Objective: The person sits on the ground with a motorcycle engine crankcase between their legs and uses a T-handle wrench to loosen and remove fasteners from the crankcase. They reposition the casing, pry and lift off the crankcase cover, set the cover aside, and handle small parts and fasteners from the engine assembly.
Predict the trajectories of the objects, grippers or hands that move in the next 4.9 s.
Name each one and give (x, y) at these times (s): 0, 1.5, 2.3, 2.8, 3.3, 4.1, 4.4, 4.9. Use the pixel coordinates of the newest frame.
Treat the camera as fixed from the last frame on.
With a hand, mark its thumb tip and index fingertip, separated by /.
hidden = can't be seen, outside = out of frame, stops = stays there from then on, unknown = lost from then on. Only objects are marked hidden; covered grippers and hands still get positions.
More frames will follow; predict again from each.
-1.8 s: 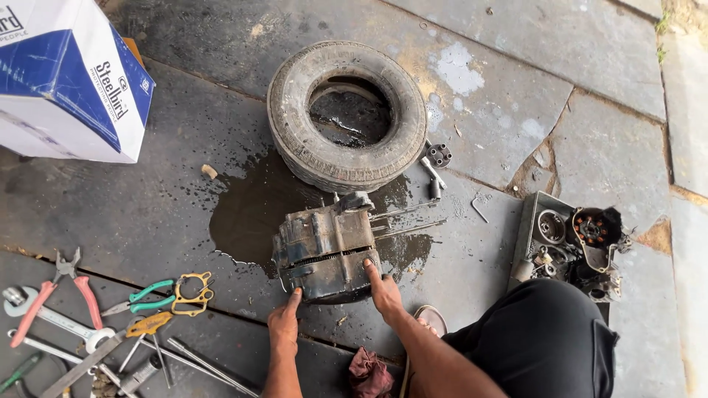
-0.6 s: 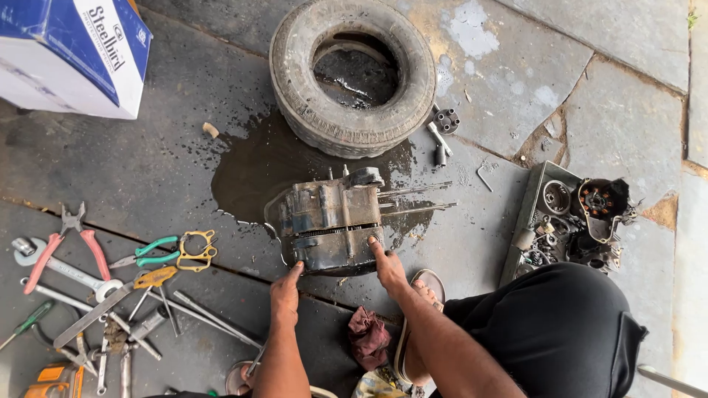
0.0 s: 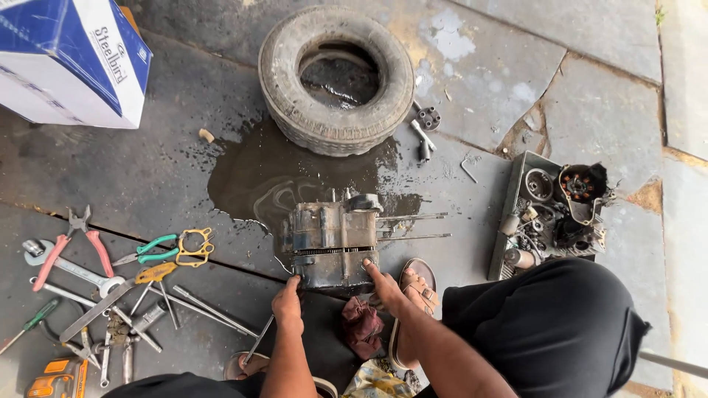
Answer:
engine crankcase with long studs: (334, 226) (340, 231) (323, 209) stops
dark metal crankcase cover: (334, 270) (341, 275) (324, 249) stops
pink-handled pliers: (76, 239) (76, 239) (76, 239) (66, 236) (96, 255) (11, 338) stops
green-handled pliers: (146, 252) (146, 252) (146, 252) (146, 252) (146, 252) (146, 252) (146, 252) (141, 219)
yellow gasket: (195, 247) (195, 247) (195, 247) (195, 247) (195, 247) (193, 232) (180, 234) (117, 252)
left hand: (295, 277)/(299, 281) (289, 270)/(278, 277) (171, 252)/(171, 236) (101, 276)/(86, 275) (120, 280)/(102, 286) (222, 234)/(221, 227) (214, 236)/(214, 231) (159, 245)/(149, 242)
right hand: (369, 262)/(371, 282) (369, 263)/(375, 269) (383, 281)/(383, 278) (401, 290)/(398, 282) (398, 289)/(397, 273) (389, 263)/(396, 268) (383, 253)/(390, 262) (391, 257)/(395, 262)

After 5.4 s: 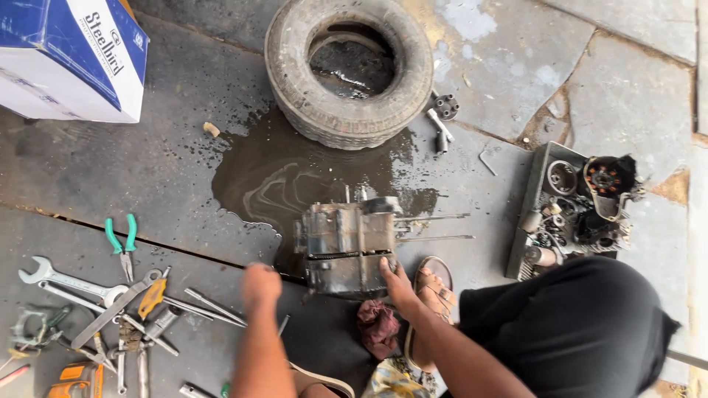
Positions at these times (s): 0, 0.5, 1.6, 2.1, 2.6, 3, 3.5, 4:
engine crankcase with long studs: (348, 229) (348, 229) (330, 225) (324, 217) stops
dark metal crankcase cover: (350, 274) (350, 274) (334, 267) (341, 255) stops
maroon rag: (378, 327) (378, 327) (378, 327) (378, 327) (378, 327) (363, 318) (368, 328) (368, 328)
bunch of short steel bolts: hidden hidden hidden hidden hidden (357, 316) (379, 331) (379, 331)
left hand: (264, 272)/(264, 271) (282, 283)/(283, 294) (277, 282)/(281, 293) (306, 274)/(308, 285) (311, 292)/(321, 307) (342, 306)/(345, 317) (311, 293)/(321, 298) (302, 294)/(309, 300)
right hand: (382, 260)/(391, 260) (376, 256)/(369, 264) (383, 273)/(375, 271) (386, 242)/(381, 244) (388, 274)/(380, 284) (352, 330)/(351, 332) (371, 296)/(374, 293) (382, 258)/(382, 256)

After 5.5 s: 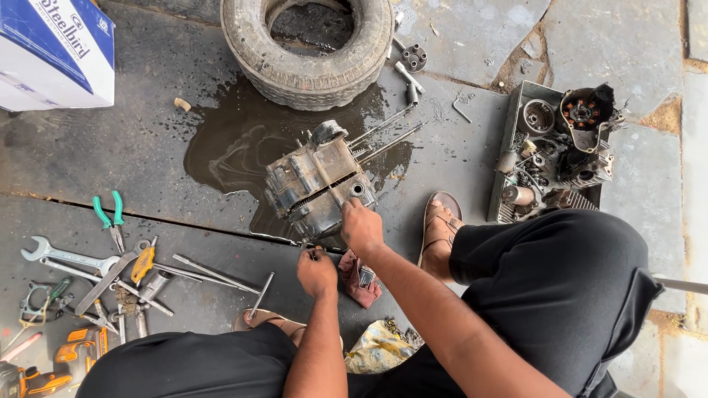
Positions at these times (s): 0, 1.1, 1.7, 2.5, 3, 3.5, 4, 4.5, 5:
steel T-handle wrench: (217, 274) (217, 274) (217, 274) (185, 279) (200, 277) (217, 273) (308, 264) (362, 253) (360, 246)
maroon rag: (360, 279) (367, 315) (360, 302) stops
left hand: (318, 247)/(318, 252) (325, 272)/(325, 269) (315, 275)/(313, 273) (242, 282)/(240, 283) (260, 281)/(245, 292) (258, 283)/(251, 293) (348, 274)/(341, 277) (391, 297)/(375, 285) (383, 278)/(375, 276)
right hand: (346, 213)/(348, 212) (360, 303)/(367, 291) (335, 275)/(345, 275) (326, 282)/(338, 285) (349, 284)/(355, 287) (369, 262)/(374, 263) (407, 201)/(423, 188) (366, 228)/(365, 241) (350, 238)/(349, 243)

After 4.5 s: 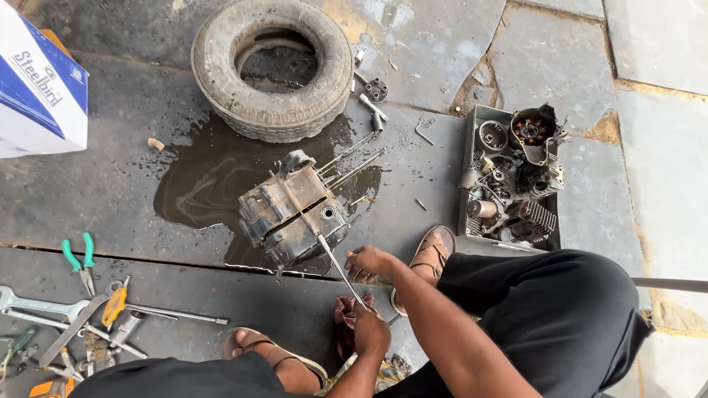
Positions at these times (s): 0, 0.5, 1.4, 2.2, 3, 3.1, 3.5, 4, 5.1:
steel T-handle wrench: (345, 277) (344, 271) (339, 275) (341, 270) (345, 266) (342, 263) (344, 271) (357, 266) (352, 266)
left hand: (377, 320)/(361, 309) (369, 302)/(361, 301) (356, 286)/(366, 300) (348, 273)/(357, 276) (359, 278)/(361, 279) (361, 281)/(363, 282) (361, 279)/(367, 285) (380, 290)/(379, 299) (362, 268)/(370, 278)
right hand: (348, 253)/(348, 266) (332, 263)/(332, 268) (354, 246)/(358, 261) (374, 303)/(383, 315) (334, 258)/(339, 257) (332, 256)/(340, 255) (383, 290)/(383, 298) (416, 305)/(390, 316) (417, 304)/(389, 305)

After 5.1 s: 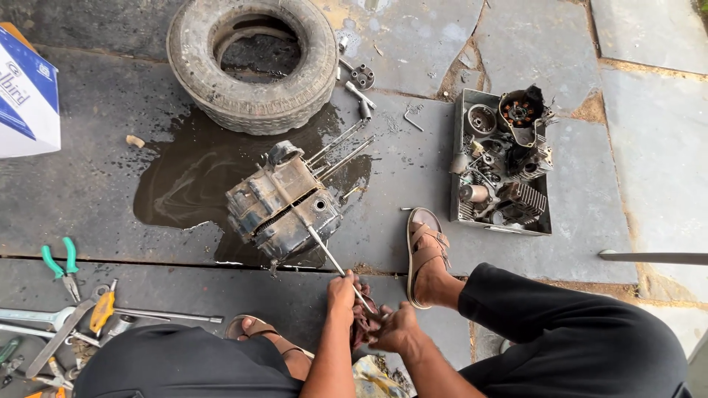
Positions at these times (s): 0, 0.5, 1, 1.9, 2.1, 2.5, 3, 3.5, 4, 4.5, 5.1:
steel T-handle wrench: (338, 269) (337, 268) (336, 270) (344, 282) (343, 292) (342, 314) (187, 318) (216, 313) stops
long steel bolt: hidden hidden hidden hidden hidden (320, 239) (331, 258) (347, 246) (361, 209) hidden hidden
left hand: (350, 270)/(358, 280) (342, 269)/(348, 272) (339, 270)/(349, 272) (345, 277)/(355, 279) (349, 288)/(359, 291) (341, 314)/(352, 321) (204, 320)/(188, 334) (254, 270)/(257, 267) (267, 266)/(267, 262) (276, 271)/(277, 270) (259, 258)/(266, 251)
right hand: (407, 303)/(378, 307) (426, 298)/(402, 300) (381, 249)/(377, 255) (315, 243)/(322, 235) (307, 233)/(313, 229) (326, 257)/(334, 254) (338, 269)/(336, 278) (339, 264)/(333, 256) (356, 213)/(351, 217) (345, 204)/(340, 208) (337, 199)/(346, 210)

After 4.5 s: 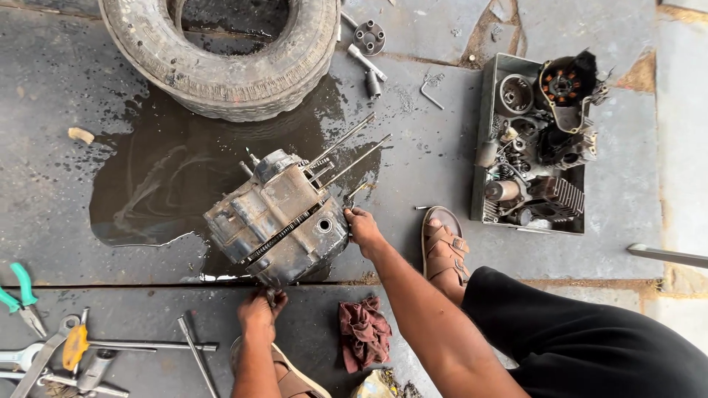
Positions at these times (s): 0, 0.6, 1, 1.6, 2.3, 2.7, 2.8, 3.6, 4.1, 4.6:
engine crankcase with long studs: (262, 206) (262, 206) (262, 206) (272, 218) (286, 220) stops
dark metal crankcase cover: (299, 245) (298, 248) (301, 253) (305, 269) (327, 297) (352, 291) (352, 288) (360, 293) (360, 284) (367, 285)
left hand: (267, 287)/(269, 286) (247, 276)/(255, 267) (258, 284)/(263, 277) (258, 293)/(265, 287) (276, 305)/(287, 305) (302, 292)/(307, 295) (304, 291)/(308, 296) (303, 289)/(308, 299) (310, 284)/(313, 291) (316, 291)/(317, 295)
right hand: (345, 209)/(340, 213) (337, 207)/(347, 213) (339, 211)/(351, 216) (352, 235)/(360, 237) (381, 271)/(373, 278) (403, 269)/(397, 277) (412, 261)/(411, 266) (408, 239)/(401, 247) (405, 244)/(399, 243) (425, 277)/(423, 278)

